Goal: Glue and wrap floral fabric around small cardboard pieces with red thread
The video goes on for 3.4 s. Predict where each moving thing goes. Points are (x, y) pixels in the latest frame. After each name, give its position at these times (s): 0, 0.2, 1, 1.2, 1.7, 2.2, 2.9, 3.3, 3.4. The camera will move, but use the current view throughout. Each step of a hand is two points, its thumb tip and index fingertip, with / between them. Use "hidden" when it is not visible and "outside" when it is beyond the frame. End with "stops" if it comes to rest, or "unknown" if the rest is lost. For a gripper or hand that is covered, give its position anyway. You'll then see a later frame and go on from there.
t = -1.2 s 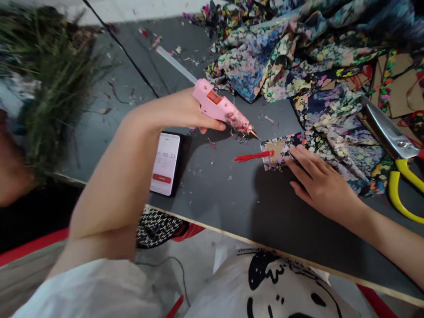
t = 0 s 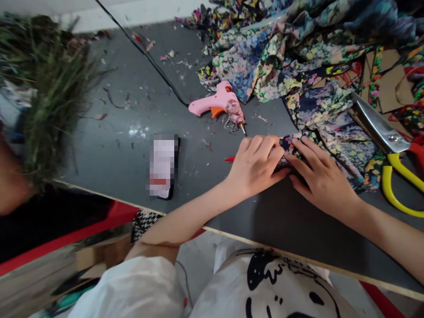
floral fabric-wrapped cardboard strip with red thread: (288, 148) (287, 148) (287, 158) (284, 159) (283, 157) (280, 158) (274, 160) stops
left hand: (286, 165)/(277, 155) (278, 158)/(277, 158) (286, 183)/(290, 152) (281, 184)/(282, 152) (272, 183)/(274, 154) (262, 185)/(267, 162) (257, 184)/(265, 170) (258, 180)/(264, 159) (257, 179)/(265, 158)
right hand: (294, 174)/(286, 156) (295, 173)/(287, 152) (288, 180)/(285, 149) (288, 180)/(287, 149) (287, 181)/(287, 148) (286, 181)/(286, 149) (274, 184)/(271, 153) (267, 184)/(268, 152) (267, 185)/(269, 152)

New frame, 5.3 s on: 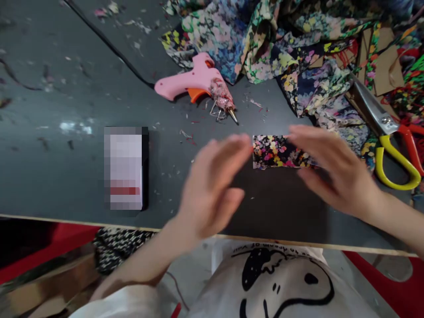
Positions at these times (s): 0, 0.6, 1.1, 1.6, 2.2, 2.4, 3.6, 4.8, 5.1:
floral fabric-wrapped cardboard strip with red thread: (285, 152) (283, 149) (285, 147) (284, 146) (285, 146) (278, 151) (275, 151) (278, 150) (279, 152)
left hand: (253, 179)/(241, 160) (261, 192)/(267, 162) (247, 160)/(254, 143) (246, 154)/(251, 145) (251, 158)/(265, 143) (258, 161)/(268, 154) (262, 158)/(267, 146) stops
right hand: (307, 153)/(290, 125) (268, 172)/(261, 139) (273, 178)/(261, 154) (272, 177)/(260, 157) (272, 186)/(260, 162) (283, 171)/(271, 150) (286, 169)/(271, 149) (285, 168)/(272, 153) (287, 166)/(277, 150)

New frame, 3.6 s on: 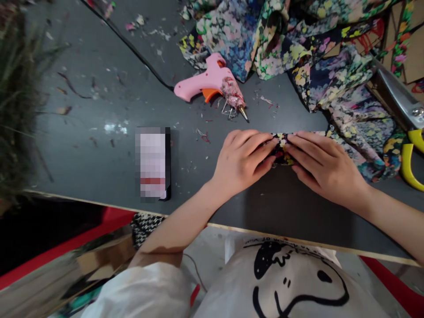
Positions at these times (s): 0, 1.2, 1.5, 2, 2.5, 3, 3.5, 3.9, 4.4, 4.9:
left hand: (272, 155)/(278, 143) (267, 155)/(274, 145) (269, 157)/(277, 146) (267, 154)/(273, 143) (266, 154)/(272, 144) (264, 153)/(274, 143) (264, 153)/(276, 141) (266, 153)/(275, 140) (266, 152)/(271, 146) (264, 151)/(268, 147)
right hand: (297, 167)/(281, 146) (295, 166)/(282, 150) (298, 163)/(287, 147) (300, 160)/(292, 145) (297, 168)/(286, 149) (282, 182)/(276, 158) (279, 183)/(271, 158) (283, 181)/(272, 159) (293, 164)/(283, 142) (287, 173)/(276, 155)

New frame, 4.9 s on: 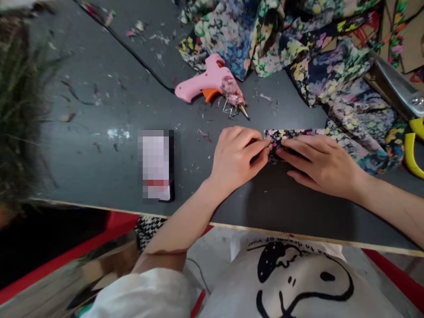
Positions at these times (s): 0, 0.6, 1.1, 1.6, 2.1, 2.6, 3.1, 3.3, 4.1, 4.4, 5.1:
left hand: (266, 148)/(269, 144) (268, 148)/(269, 146) (268, 144)/(267, 147) (268, 144)/(266, 148) (264, 145)/(273, 142) (266, 148)/(277, 135) (266, 150)/(277, 142) (265, 148)/(275, 140) (272, 151)/(277, 137) (275, 153)/(280, 138) (269, 150)/(271, 144)
right hand: (289, 169)/(277, 152) (287, 169)/(279, 146) (286, 168)/(277, 146) (288, 168)/(276, 147) (288, 169)/(273, 148) (290, 168)/(273, 150) (295, 159)/(284, 142) (294, 159)/(284, 141) (290, 161)/(284, 139) stops

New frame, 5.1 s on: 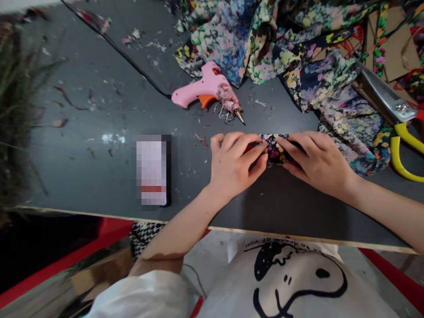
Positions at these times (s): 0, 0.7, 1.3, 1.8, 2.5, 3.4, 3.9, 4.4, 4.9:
floral fabric-wrapped cardboard strip with red thread: (280, 149) (282, 147) (281, 146) (282, 146) (287, 154) (291, 162) (294, 152) stops
left hand: (264, 153)/(266, 147) (264, 153)/(269, 147) (265, 157)/(270, 151) (264, 154)/(265, 153) (265, 157)/(267, 138) (254, 169)/(260, 153) (243, 165)/(248, 157) (241, 161)/(244, 159) (263, 175)/(274, 167)
right hand: (284, 162)/(280, 141) (284, 167)/(275, 148) (283, 166)/(275, 149) (281, 169)/(273, 146) (302, 150)/(298, 153) (304, 181)/(299, 162) (283, 189)/(269, 163) (284, 187)/(270, 164) (284, 187)/(274, 162)

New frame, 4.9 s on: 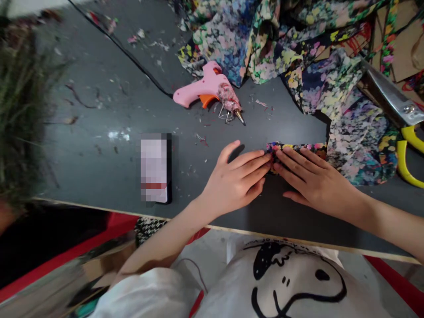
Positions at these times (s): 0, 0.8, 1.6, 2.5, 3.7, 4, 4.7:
floral fabric-wrapped cardboard strip with red thread: (296, 155) (296, 154) (294, 159) (295, 159) (298, 161) (298, 161) (302, 161)
left hand: (262, 176)/(273, 169) (263, 174)/(279, 156) (267, 181)/(278, 165) (268, 184)/(278, 165) (249, 169)/(253, 161) (246, 164)/(248, 167) (268, 168)/(275, 155)
right hand: (283, 189)/(273, 164) (292, 187)/(281, 168) (301, 189)/(294, 168) (304, 191)/(295, 167) (319, 183)/(307, 167) (322, 180)/(308, 167) (321, 179)/(308, 166)

